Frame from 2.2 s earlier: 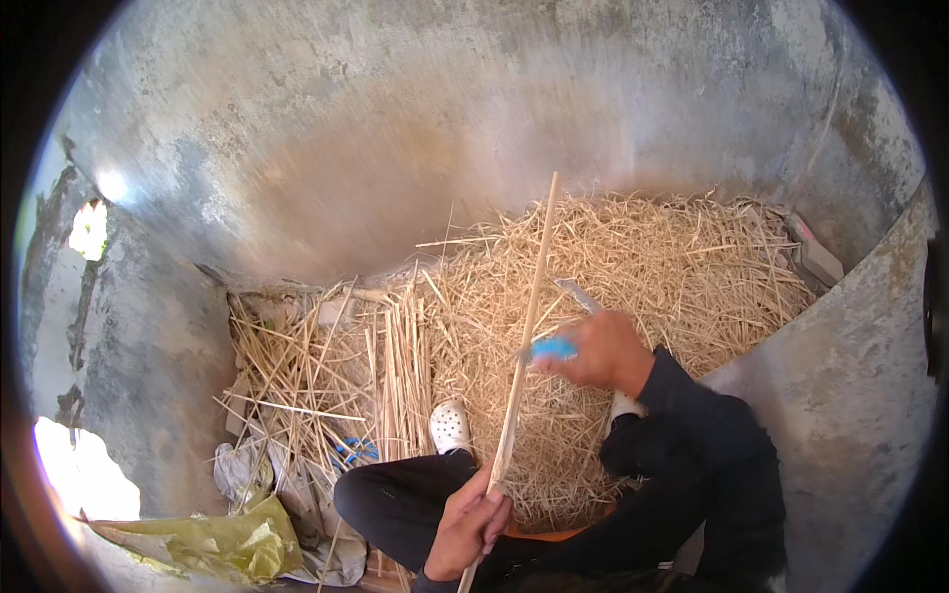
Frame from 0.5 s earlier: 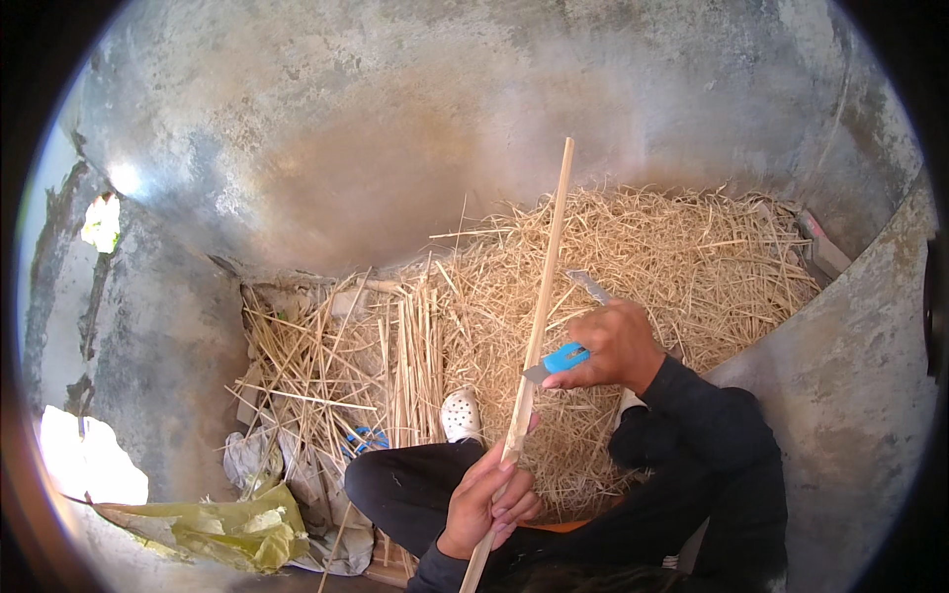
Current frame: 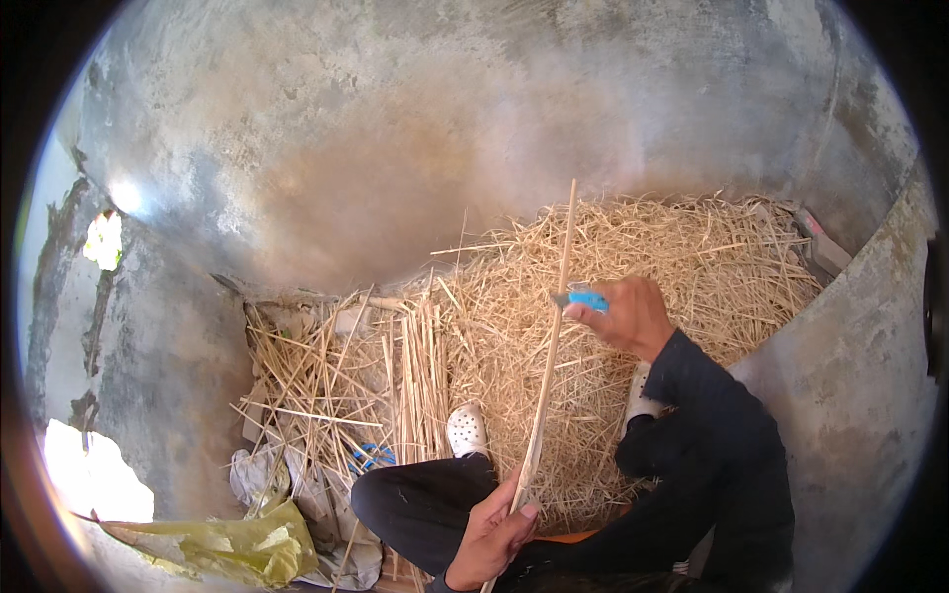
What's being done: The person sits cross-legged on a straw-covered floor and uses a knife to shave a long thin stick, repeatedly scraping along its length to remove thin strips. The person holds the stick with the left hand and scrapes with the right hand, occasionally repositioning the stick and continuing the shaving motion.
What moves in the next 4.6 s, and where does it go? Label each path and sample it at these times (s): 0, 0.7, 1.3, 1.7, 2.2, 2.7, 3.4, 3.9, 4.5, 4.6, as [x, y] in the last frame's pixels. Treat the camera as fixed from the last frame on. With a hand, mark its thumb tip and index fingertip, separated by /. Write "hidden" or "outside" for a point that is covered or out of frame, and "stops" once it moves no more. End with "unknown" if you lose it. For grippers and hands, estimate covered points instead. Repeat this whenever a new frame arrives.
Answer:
long thin bamboo strip: [543, 400] [542, 422] [575, 423] [524, 393] [533, 397] [532, 406] [519, 424] [505, 419] [540, 412] [532, 415]
blue utility knife: [587, 301] [600, 272] [690, 213] [560, 363] [567, 347] [565, 355] [546, 394] [544, 381] [529, 426] [533, 410]
left hand: [534, 505]/[529, 459] [532, 523]/[528, 485] [539, 548]/[546, 507] [505, 505]/[513, 456] [521, 509]/[522, 460] [526, 514]/[519, 462] [519, 520]/[513, 474] [507, 513]/[503, 468] [514, 538]/[511, 484] [514, 531]/[506, 475]
right hand: [564, 319]/[596, 314] [577, 290]/[613, 295] [672, 191]/[689, 232] [541, 383]/[582, 365] [549, 360]/[576, 342] [556, 357]/[565, 348] [543, 383]/[577, 367] [530, 401]/[569, 367] [532, 402]/[567, 382] [531, 405]/[566, 384]

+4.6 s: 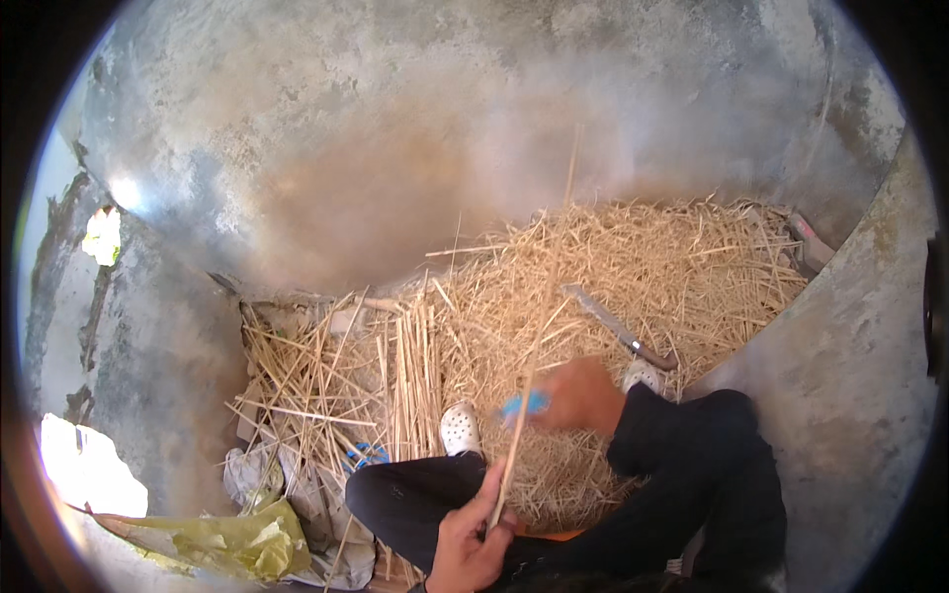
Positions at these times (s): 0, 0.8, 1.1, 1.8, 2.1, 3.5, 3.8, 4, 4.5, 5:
long thin bamboo strip: [523, 408] [517, 412] [517, 423] [510, 400] [514, 404] [528, 423] [533, 421] [547, 413] [556, 396] [519, 388]
blue utility knife: [525, 405] [555, 349] [583, 292] [536, 392] [540, 384] [579, 289] [577, 278] [607, 253] [607, 271] [570, 325]
left hand: [506, 522]/[498, 466] [501, 515]/[494, 462] [498, 529]/[492, 475] [494, 503]/[502, 451] [507, 513]/[503, 455] [513, 526]/[507, 465] [510, 539]/[513, 485] [519, 544]/[529, 489] [502, 499]/[534, 463] [521, 422]/[541, 412]
right hand: [522, 399]/[557, 380] [544, 361]/[582, 352] [560, 316]/[591, 319] [531, 390]/[571, 376] [527, 398]/[567, 375] [559, 302]/[600, 308] [556, 285]/[590, 299] [593, 246]/[625, 268] [581, 263]/[585, 294] [555, 334]/[582, 342]

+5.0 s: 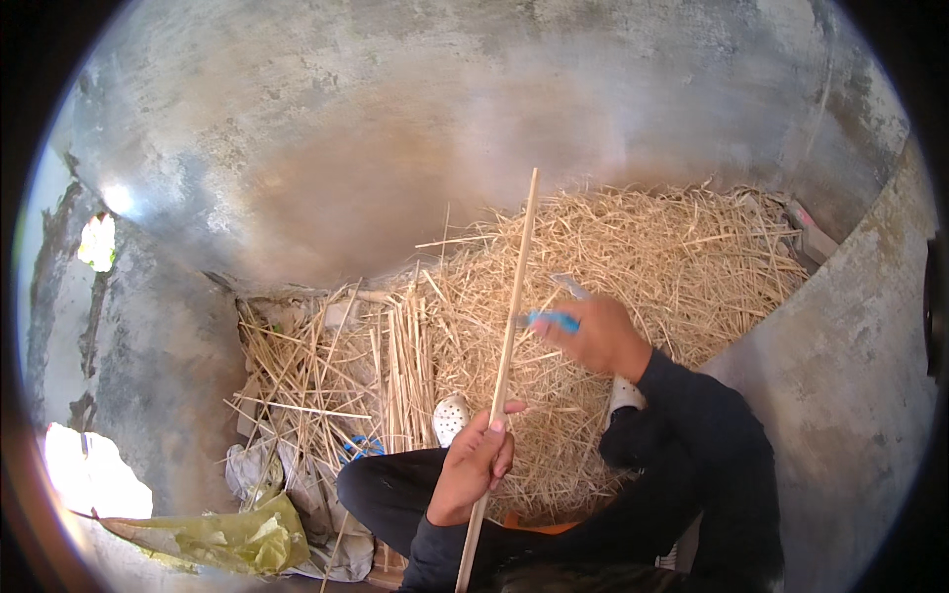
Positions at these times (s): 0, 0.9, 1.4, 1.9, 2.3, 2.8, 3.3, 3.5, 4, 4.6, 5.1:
long thin bamboo strip: [501, 385] [517, 406] [533, 417] [483, 403] [498, 391] [532, 398] [480, 388] [502, 390] [492, 387] [517, 389] [487, 376]
blue utility knife: [555, 320] [566, 283] [580, 267] [572, 294] [535, 359] [585, 260] [515, 389] [536, 349] [516, 379] [554, 306] [548, 334]
left hand: [502, 420]/[525, 409] [523, 500]/[502, 439] [533, 525]/[511, 462] [475, 486]/[481, 442] [493, 473]/[493, 430] [525, 498]/[519, 456] [462, 446]/[492, 424] [485, 460]/[510, 430] [506, 474]/[491, 429] [530, 498]/[513, 448] [475, 464]/[490, 427]
right hand: [538, 330]/[569, 337] [542, 302]/[588, 308] [554, 287]/[598, 295] [558, 304]/[596, 315] [513, 388]/[565, 369] [565, 262]/[609, 287] [506, 395]/[548, 375] [513, 378]/[558, 359] [498, 386]/[546, 365] [532, 321]/[578, 313] [535, 346]/[574, 344]

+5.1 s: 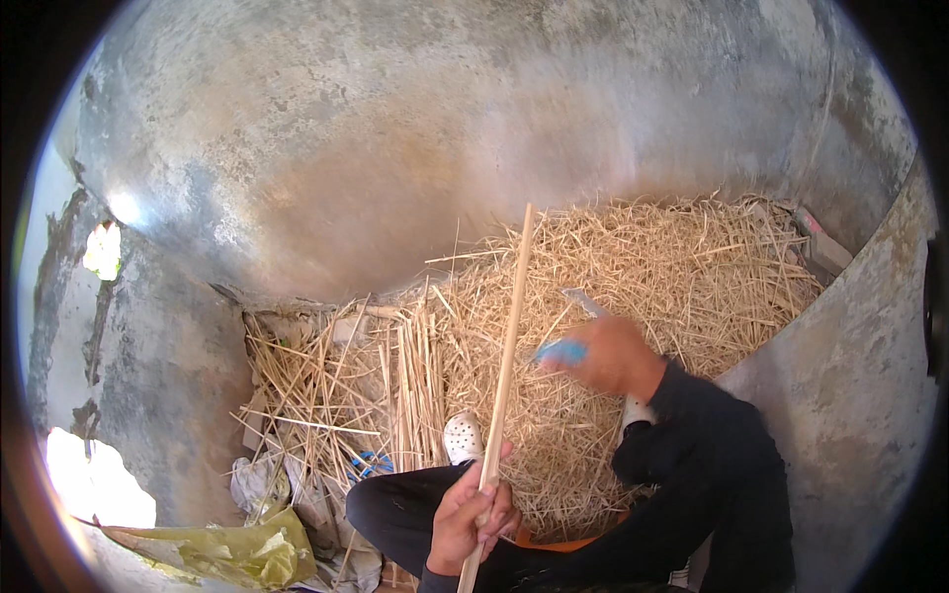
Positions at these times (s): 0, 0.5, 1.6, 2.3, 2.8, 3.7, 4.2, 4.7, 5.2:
long thin bamboo strip: [501, 397] [532, 405] [505, 414] [518, 410] [577, 407] [523, 405] [551, 409] [504, 409] [509, 419]
blue utility knife: [562, 353] [570, 331] hidden [555, 348] [655, 234] [565, 324] [600, 270] [546, 388] [558, 346]
left hand: [490, 486]/[504, 448] [524, 498]/[530, 454] [493, 510]/[510, 466] [508, 493]/[521, 455] [532, 526]/[551, 492] [501, 498]/[524, 463] [518, 526]/[538, 499] [489, 500]/[496, 458] [509, 504]/[491, 455]
right hand: [549, 366]/[587, 362] [543, 369]/[578, 358] [585, 278]/[613, 313] [533, 376]/[577, 357] [623, 229]/[655, 268] [543, 348]/[585, 350] [584, 265]/[626, 297] [529, 406]/[574, 389] [533, 381]/[576, 370]

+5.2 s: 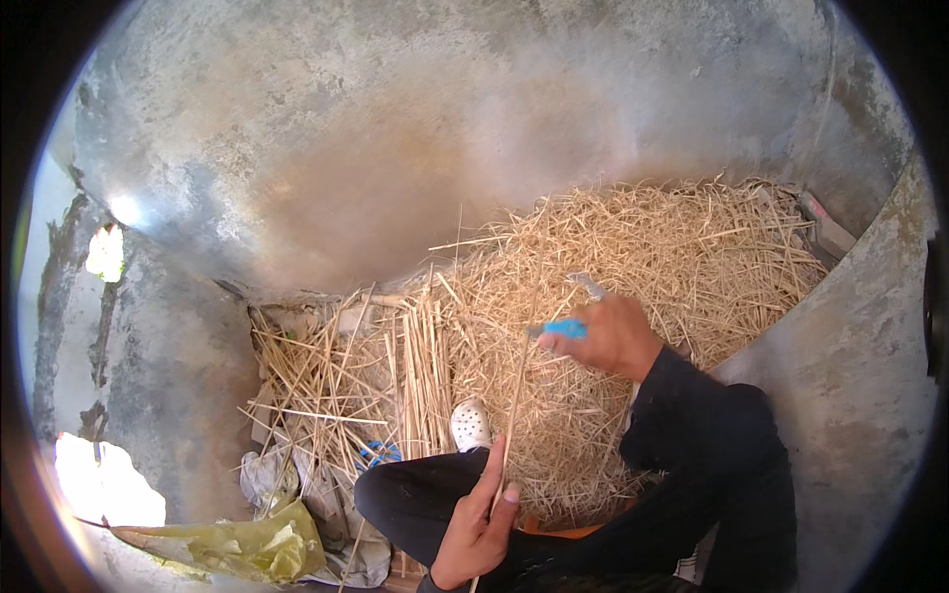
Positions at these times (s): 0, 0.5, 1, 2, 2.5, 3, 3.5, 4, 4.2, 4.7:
long thin bamboo strip: [515, 403] [505, 406] [533, 413] [505, 405] [515, 409] [515, 409] [502, 392] [519, 394] [512, 401] [524, 410]
blue utility knife: [564, 329] [553, 360] [590, 274] [539, 374] [552, 351] [547, 359] [532, 392] [561, 327] [536, 382] [559, 334]
left hand: [515, 489]/[496, 440] [508, 478]/[492, 423] [520, 504]/[514, 454] [508, 477]/[497, 431] [516, 494]/[505, 446] [517, 508]/[503, 461] [490, 473]/[505, 435] [529, 483]/[503, 433] [528, 491]/[499, 439] [540, 524]/[508, 465]
right hand: [538, 365]/[582, 354] [532, 391]/[580, 364] [569, 286]/[614, 295] [529, 386]/[577, 361] [536, 374]/[578, 357] [543, 342]/[586, 338] [522, 404]/[568, 384] [542, 344]/[588, 336] [521, 403]/[566, 381] [539, 345]/[581, 341]

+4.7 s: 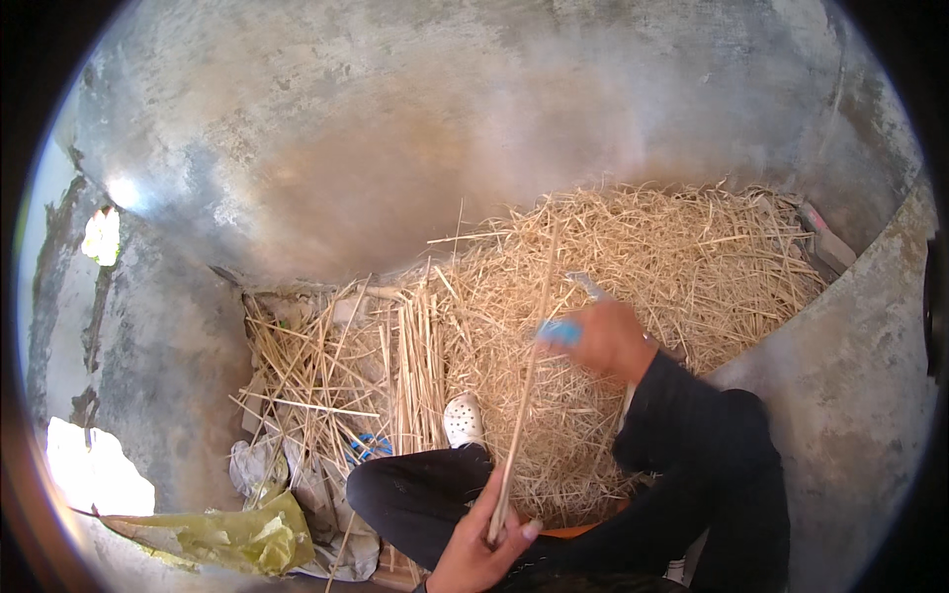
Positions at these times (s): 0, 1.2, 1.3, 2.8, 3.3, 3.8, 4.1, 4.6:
long thin bamboo strip: [523, 408] [552, 400] [555, 403] [527, 400] [562, 401] [527, 391] [537, 391] [528, 405]
blue utility knife: [559, 332] [605, 245] [610, 261] [571, 322] [648, 218] [568, 324] [577, 308] [565, 322]
left hand: [537, 523]/[505, 463] [532, 505]/[516, 456] [532, 507]/[517, 459] [526, 491]/[522, 450] [534, 520]/[540, 481] [503, 489]/[525, 450] [518, 509]/[532, 466] [514, 526]/[525, 486]
right hand: [539, 343]/[580, 341] [560, 305]/[602, 312] [562, 303]/[605, 312] [547, 347]/[589, 339] [623, 214]/[659, 250] [546, 343]/[593, 337] [554, 324]/[590, 319] [547, 326]/[592, 319]

